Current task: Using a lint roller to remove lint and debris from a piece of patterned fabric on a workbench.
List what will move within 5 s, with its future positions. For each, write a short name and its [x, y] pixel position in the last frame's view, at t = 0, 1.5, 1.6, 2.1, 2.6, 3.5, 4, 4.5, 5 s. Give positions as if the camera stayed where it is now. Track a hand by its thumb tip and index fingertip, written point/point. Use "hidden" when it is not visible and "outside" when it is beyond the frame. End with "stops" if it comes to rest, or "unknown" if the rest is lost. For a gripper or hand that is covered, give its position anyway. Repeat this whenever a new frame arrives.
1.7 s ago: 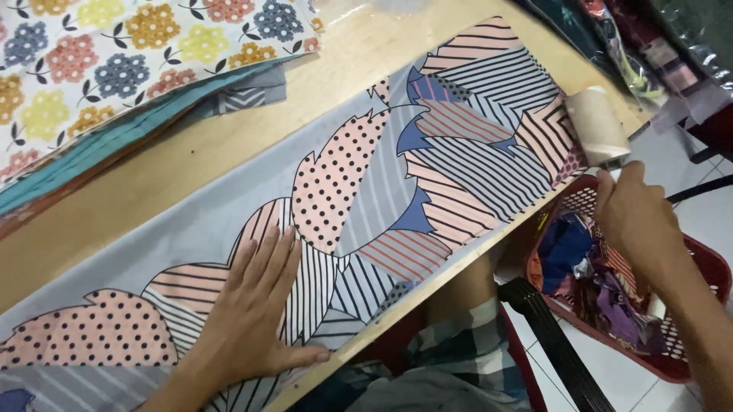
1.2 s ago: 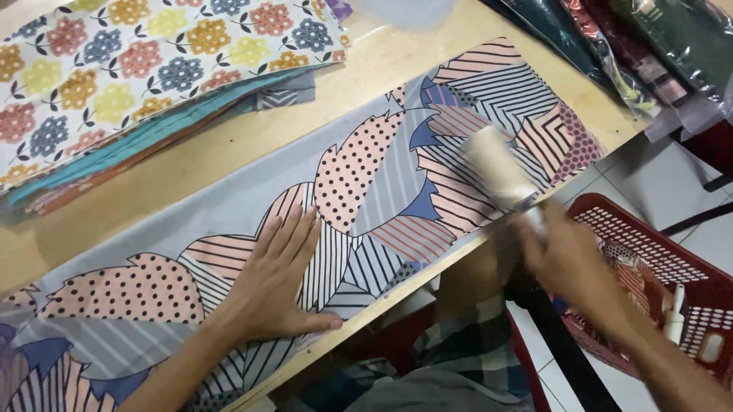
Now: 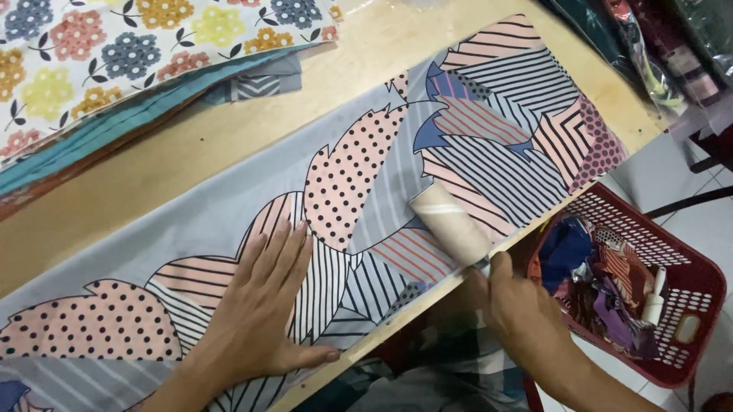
lint roller with beige roll and white handle: [457, 232] [605, 162] [516, 182] [349, 267] [436, 178] [602, 105] [431, 174] [262, 237] [368, 128]
left hand: [344, 359]/[312, 239] [341, 364]/[307, 261] [336, 358]/[298, 249] [323, 320]/[271, 239] [321, 315]/[270, 221] [323, 318]/[277, 226] [284, 297]/[235, 220] [259, 270]/[210, 208] [261, 261]/[221, 197]
right hand: [474, 275]/[495, 284] [597, 214]/[604, 218] [532, 233]/[547, 244] [376, 306]/[404, 301] [452, 222]/[475, 240] [599, 138]/[619, 169] [451, 219]/[472, 212] [290, 276]/[324, 276] [382, 177]/[405, 185]

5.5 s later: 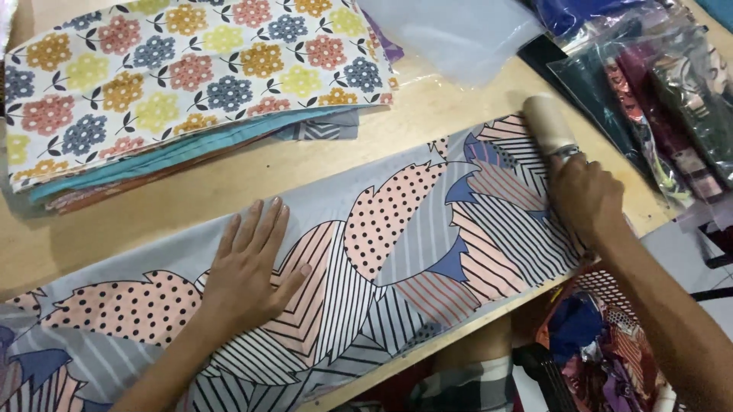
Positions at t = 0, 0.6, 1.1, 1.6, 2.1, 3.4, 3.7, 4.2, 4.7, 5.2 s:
lint roller with beige roll and white handle: [553, 133] [526, 144] [346, 263] [375, 235] [429, 192] [404, 280] [444, 250] [386, 332] [408, 315] [461, 277]
left hand: [308, 269]/[286, 208] [310, 298]/[282, 225] [321, 314]/[293, 233] [324, 311]/[295, 231] [323, 317]/[296, 234] [350, 337]/[331, 251] [346, 347]/[333, 259] [355, 374]/[345, 278] [359, 364]/[347, 271] [360, 362]/[348, 264]
right hand: [552, 157]/[570, 175] [531, 182]/[549, 188] [360, 305]/[389, 307] [388, 271]/[415, 279] [437, 225]/[461, 239] [417, 318]/[439, 328] [449, 289]/[478, 303] [408, 380]/[428, 375] [422, 359]/[445, 362] [470, 320]/[491, 330]

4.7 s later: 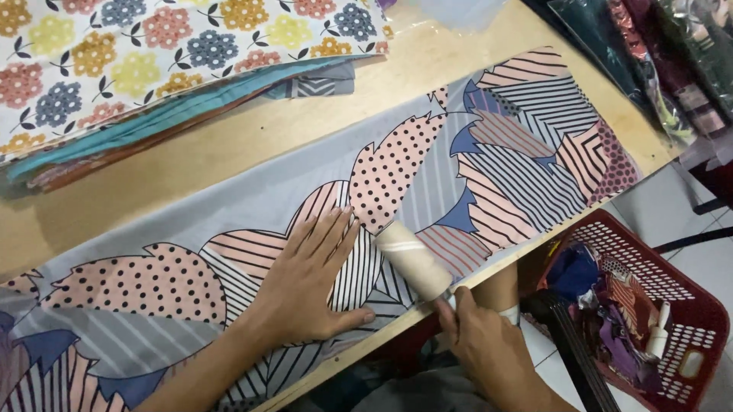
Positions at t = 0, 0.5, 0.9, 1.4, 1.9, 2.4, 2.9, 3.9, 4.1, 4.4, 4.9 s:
lint roller with beige roll and white handle: [419, 268] [470, 223] [566, 179] [656, 167] [424, 297] [530, 206] [657, 174] [435, 253] [479, 215] [560, 171] [646, 155]
left hand: [376, 316]/[359, 222] [378, 313]/[360, 215] [380, 312]/[365, 213] [378, 317]/[365, 225] [377, 323]/[365, 230] [379, 317]/[366, 216] [378, 321]/[368, 226] [377, 323]/[370, 230] [379, 321]/[371, 225] [380, 317]/[371, 221] [379, 324]/[376, 229]
right hand: [437, 308]/[459, 309] [483, 266]/[503, 276] [568, 214]/[586, 235] [650, 194]/[656, 224] [448, 337]/[470, 334] [542, 241]/[555, 259] [652, 203]/[668, 230] [455, 298]/[468, 278] [491, 249]/[506, 263] [563, 208]/[578, 227] [642, 186]/[661, 210]

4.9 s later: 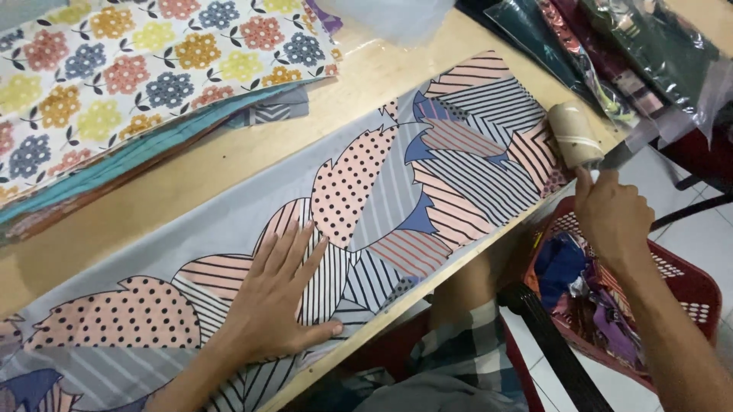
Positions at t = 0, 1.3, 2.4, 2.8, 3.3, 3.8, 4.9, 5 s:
lint roller with beige roll and white handle: [577, 142] [482, 80] [409, 17] outside [320, 8] stops
left hand: [345, 328]/[327, 238] [306, 264]/[271, 188] [310, 266]/[278, 194] [305, 257]/[277, 192] [312, 249]/[283, 201] [334, 242]/[305, 190] [365, 272]/[341, 214] [366, 271]/[341, 212]
right hand: [580, 170]/[604, 191] [493, 104]/[520, 119] [423, 40]/[434, 54] [319, 2]/[342, 16] [330, 211]/[312, 164] [420, 149]/[404, 119] [371, 232]/[355, 195] [397, 213]/[382, 172]

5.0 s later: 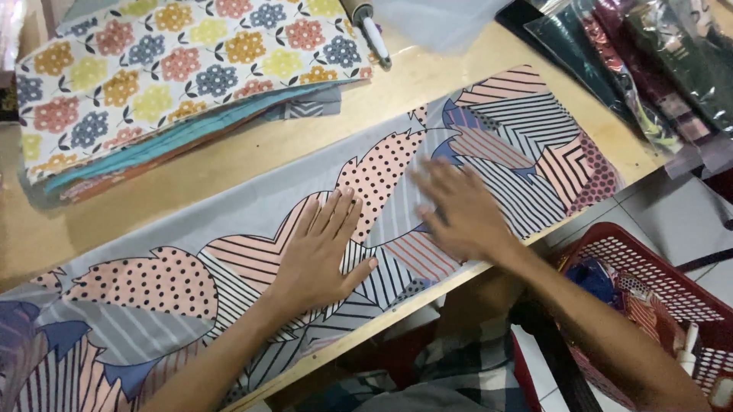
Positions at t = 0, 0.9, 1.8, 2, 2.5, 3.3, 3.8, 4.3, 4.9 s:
grey and pink leaf-patterned fabric: [332, 246] [332, 246] [332, 246] [332, 246] [332, 246] [332, 246] [332, 246] [332, 246] [322, 230]
left hand: [380, 265]/[362, 206] [397, 306]/[364, 220] [393, 299]/[366, 209] [395, 307]/[365, 216] [395, 300]/[367, 212] [360, 243]/[347, 189] [362, 236]/[350, 183] [370, 236]/[357, 184] [527, 100]/[520, 67]
right hand: [416, 213]/[406, 172] [399, 251]/[393, 205] [552, 144]/[570, 114] [482, 187]/[488, 153] [474, 187]/[481, 143] [369, 233]/[354, 193] [501, 99]/[504, 70] [560, 170]/[572, 136] [579, 161]/[615, 156]

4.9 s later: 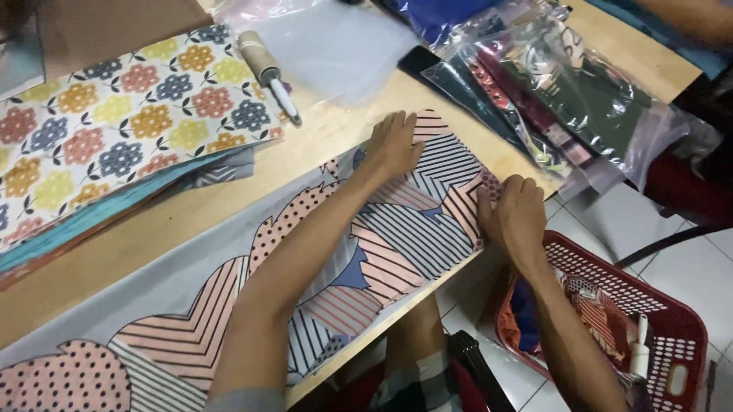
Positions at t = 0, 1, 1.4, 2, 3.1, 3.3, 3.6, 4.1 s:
grey and pink leaf-patterned fabric: [246, 292] [263, 280] [329, 225] [355, 242] [264, 295] stops
left hand: [425, 145]/[416, 115] [417, 106]/[420, 102] [486, 29]/outside [383, 163]/[385, 143] outside outside outside [108, 396]/[94, 356]
right hand: [475, 199]/[503, 191] [510, 176]/[515, 193] [611, 96]/[608, 98] [551, 132]/[571, 99] [241, 260]/[242, 217] [244, 259]/[244, 216] [247, 258]/[245, 216] [253, 255]/[248, 217]

